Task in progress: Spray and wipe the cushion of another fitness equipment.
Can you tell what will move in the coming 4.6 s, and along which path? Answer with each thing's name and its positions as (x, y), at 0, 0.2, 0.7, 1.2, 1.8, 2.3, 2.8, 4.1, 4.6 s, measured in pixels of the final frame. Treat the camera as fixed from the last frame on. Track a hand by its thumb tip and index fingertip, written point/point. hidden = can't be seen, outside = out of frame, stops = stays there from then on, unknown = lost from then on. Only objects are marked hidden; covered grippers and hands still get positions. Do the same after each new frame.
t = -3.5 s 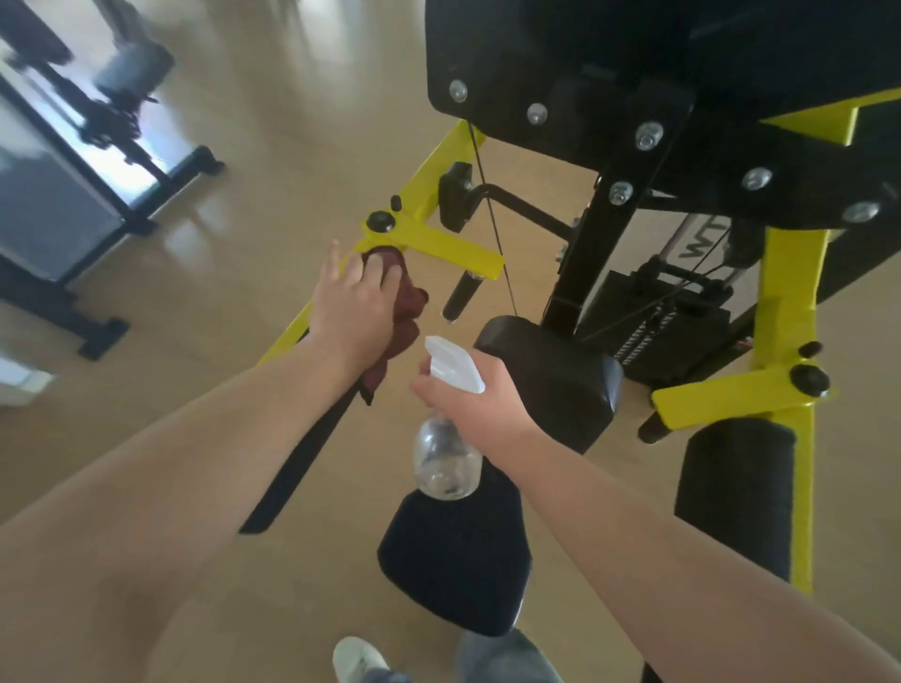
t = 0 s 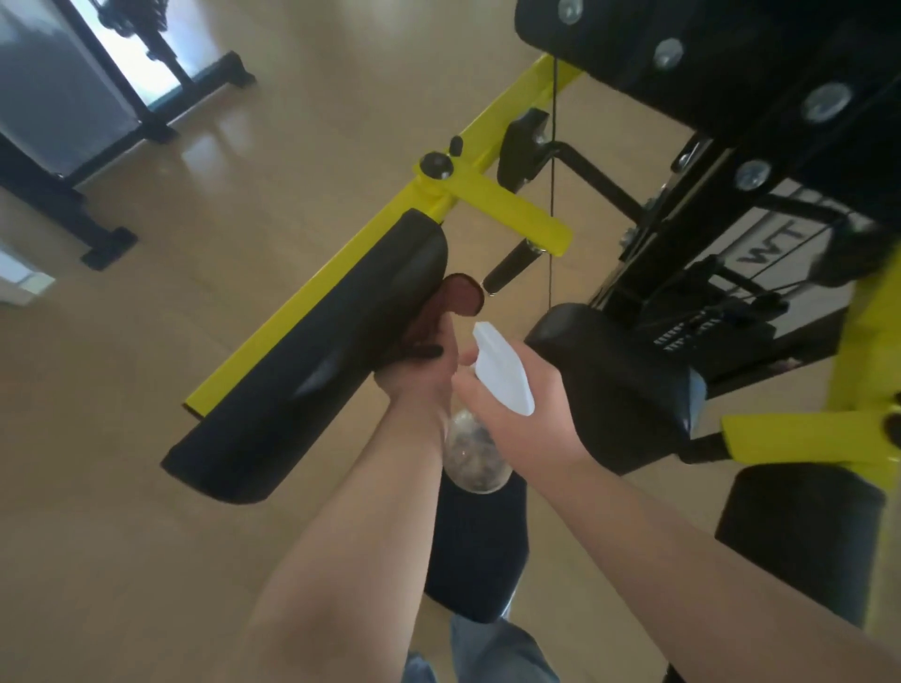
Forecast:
clear spray bottle with white trigger: (483, 423) (487, 427) (410, 497) (450, 499) (473, 479) (373, 582) (387, 612) (467, 444) (316, 533)
dark red cleaning cloth: hidden (391, 376) (307, 464) (377, 359) (394, 343) (257, 561) (297, 569) (421, 267) (310, 471)
right hand: (456, 374)/(463, 354) (456, 374)/(468, 369) (376, 442)/(389, 442) (410, 439)/(434, 441) (437, 428)/(452, 427) (323, 521)/(346, 523) (327, 542)/(354, 517) (441, 386)/(458, 378) (309, 454)/(330, 457)

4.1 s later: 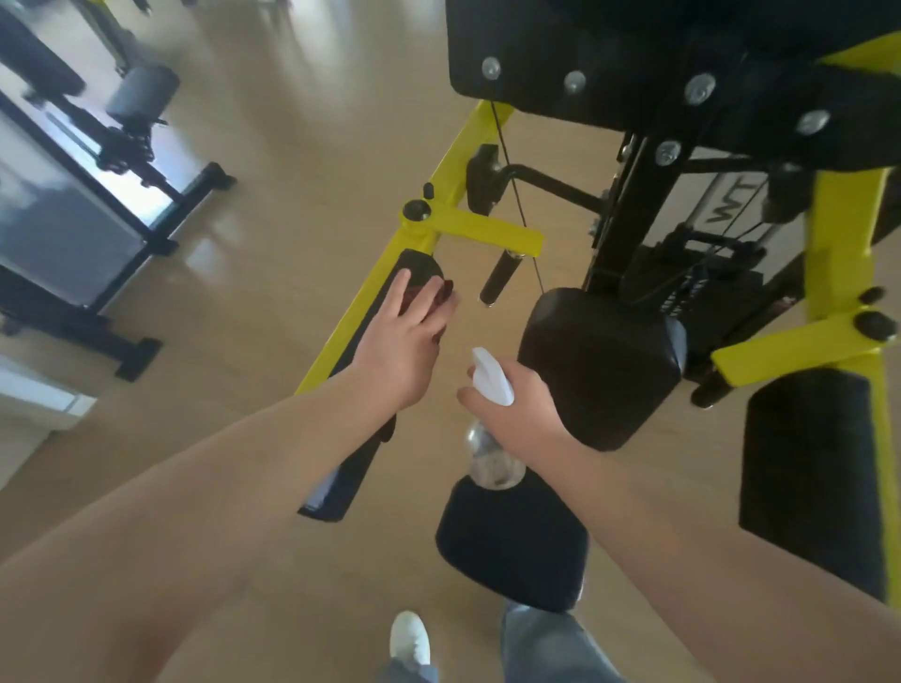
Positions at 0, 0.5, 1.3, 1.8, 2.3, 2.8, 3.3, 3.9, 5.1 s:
clear spray bottle with white trigger: (494, 431) (386, 529) (669, 682) (759, 674) (742, 629) (718, 625) outside outside outside
dark red cleaning cloth: (422, 296) (369, 484) (581, 542) (690, 530) (686, 492) (688, 482) (753, 527) (879, 604) (887, 481)
left hand: (432, 350)/(429, 334) (310, 532)/(312, 526) (603, 489)/(605, 509) (694, 488)/(706, 489) (692, 446)/(704, 472) (702, 433)/(704, 461) (767, 496)/(772, 494) (867, 615)/(875, 604) (898, 492)/outside
right hand: (461, 387)/(473, 377) (366, 465)/(384, 462) (675, 585)/(698, 620) (775, 576)/(789, 610) (767, 556)/(777, 568) (739, 544)/(755, 568) (768, 680)/outside outside outside

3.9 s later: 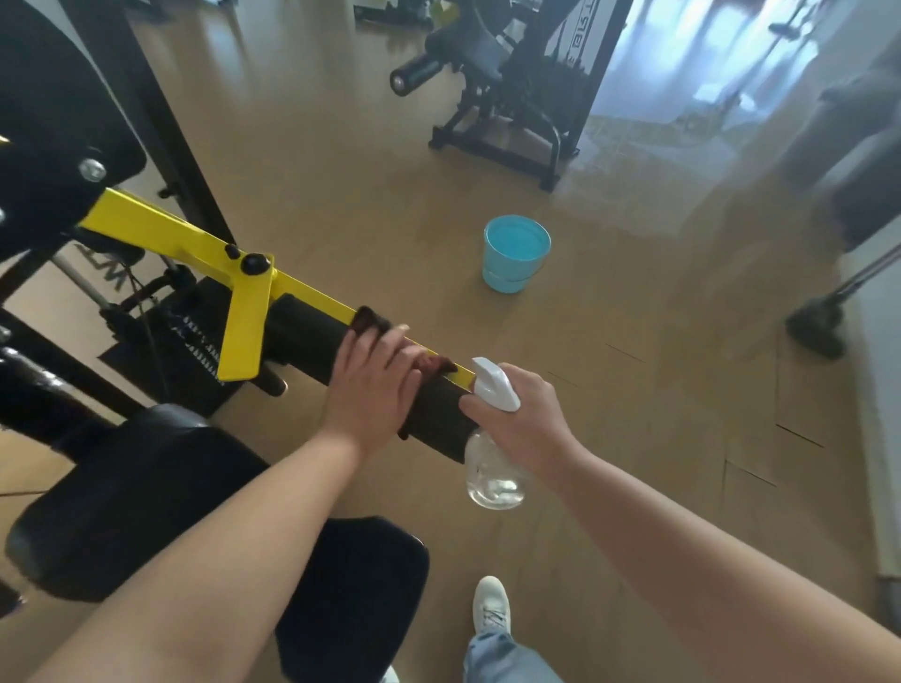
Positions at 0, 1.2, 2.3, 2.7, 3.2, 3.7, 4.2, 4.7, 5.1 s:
clear spray bottle with white trigger: (494, 445) (470, 414) (408, 377) (416, 394) (398, 391) (393, 404) (401, 401) (404, 411) (395, 398)
dark red cleaning cloth: (407, 359) (344, 316) (278, 313) (288, 329) (267, 343) (324, 384) (260, 342) (265, 309) (356, 397)
left hand: (410, 370)/(409, 359) (349, 316)/(350, 307) (292, 303)/(245, 306) (313, 333)/(274, 335) (269, 308)/(275, 331) (293, 347)/(334, 340) (263, 322)/(292, 325) (259, 315)/(285, 321) (348, 366)/(378, 364)
right hand: (466, 397)/(484, 402) (427, 377)/(438, 374) (363, 343)/(369, 335) (369, 361)/(376, 352) (351, 362)/(360, 356) (341, 377)/(351, 369) (350, 378)/(359, 370) (353, 380)/(363, 373) (346, 369)/(354, 363)

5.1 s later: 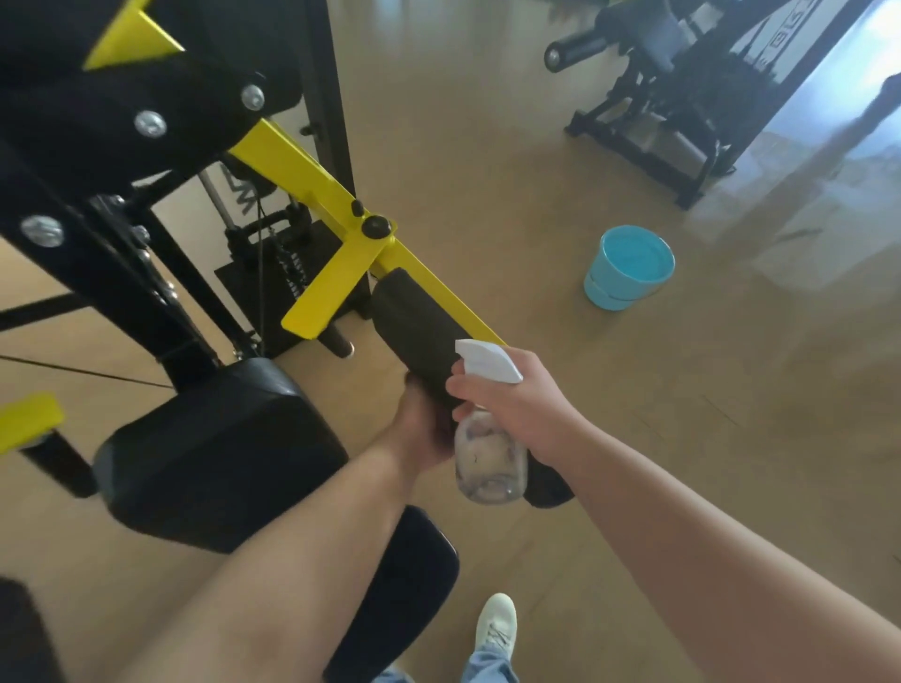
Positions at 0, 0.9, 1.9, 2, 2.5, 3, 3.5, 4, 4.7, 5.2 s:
clear spray bottle with white trigger: (490, 430) (516, 485) (647, 552) (652, 560) (676, 627) (739, 669) outside (719, 677) (621, 624) (536, 506)
dark red cleaning cloth: (439, 401) (424, 417) (453, 408) (454, 409) (550, 526) (560, 435) (591, 480) (599, 421) (535, 413) (430, 305)
left hand: (439, 364)/(473, 373) (440, 381)/(498, 404) (472, 361)/(488, 396) (467, 383)/(462, 398) (534, 496)/(545, 505) (565, 510)/(592, 465) (542, 525)/(576, 488) (570, 472)/(573, 471) (553, 426)/(536, 382) (459, 326)/(432, 284)
right hand: (446, 380)/(455, 374) (481, 431)/(494, 423) (629, 500)/(617, 485) (632, 506)/(620, 491) (646, 571)/(639, 546) (709, 604)/(702, 586) (711, 620)/(715, 610) (688, 614)/(690, 602) (592, 565)/(597, 550) (506, 453)/(513, 437)

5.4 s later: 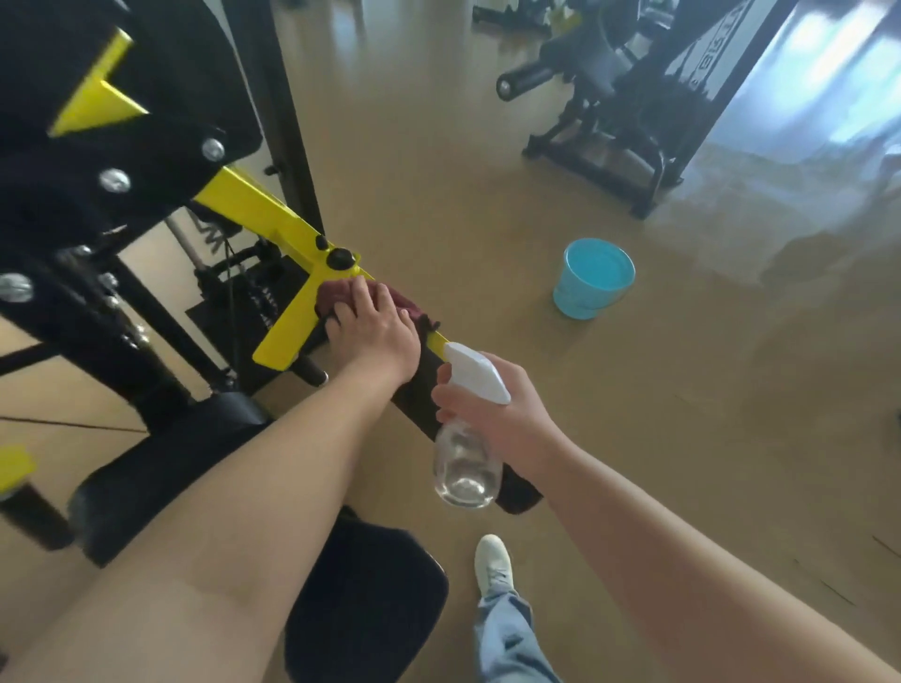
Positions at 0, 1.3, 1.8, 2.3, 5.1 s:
clear spray bottle with white trigger: (469, 434) (348, 424) (364, 373) (378, 340) (354, 341)
dark red cleaning cloth: (369, 300) (374, 466) (305, 392) (312, 351) hidden
left hand: (399, 311)/(374, 286) (347, 441)/(361, 426) (326, 402)/(304, 387) (320, 346)/(298, 341) unknown
right hand: (433, 391)/(441, 382) (312, 379)/(321, 386) (322, 332)/(333, 329) (333, 313)/(340, 314) (318, 312)/(327, 318)

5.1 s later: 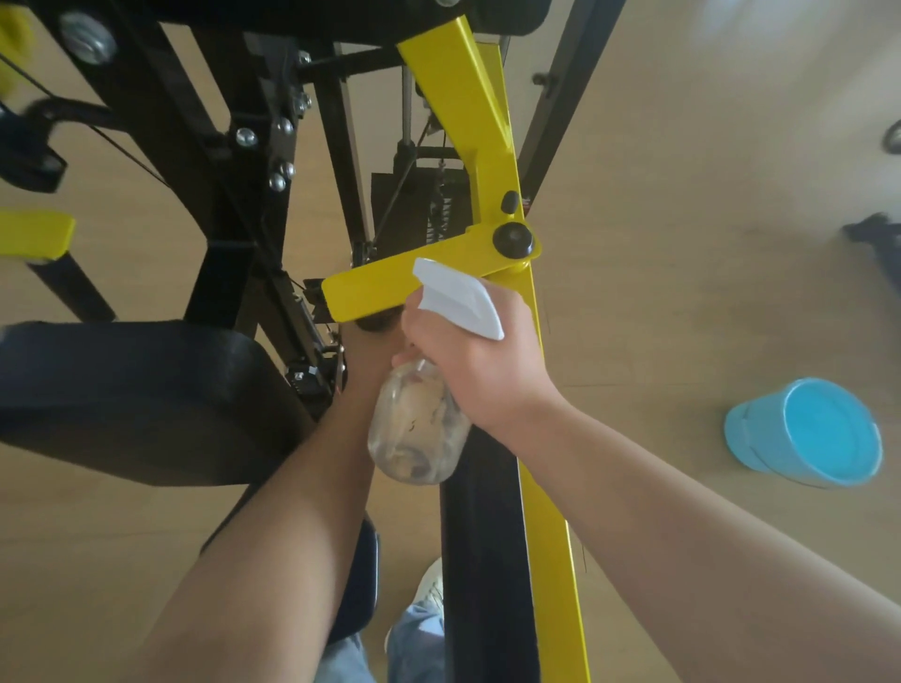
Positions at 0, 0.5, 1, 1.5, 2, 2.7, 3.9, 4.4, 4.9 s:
clear spray bottle with white trigger: (428, 387) (426, 388) (424, 381) (411, 432) (25, 653) outside (83, 302) (34, 289) (45, 286)
dark red cleaning cloth: hidden hidden (375, 386) (348, 509) outside outside outside (37, 247) (39, 247)
right hand: (414, 317)/(423, 329) (413, 317)/(426, 325) (413, 315)/(427, 324) (376, 372)/(388, 363) outside outside (2, 337)/outside outside outside/(13, 240)

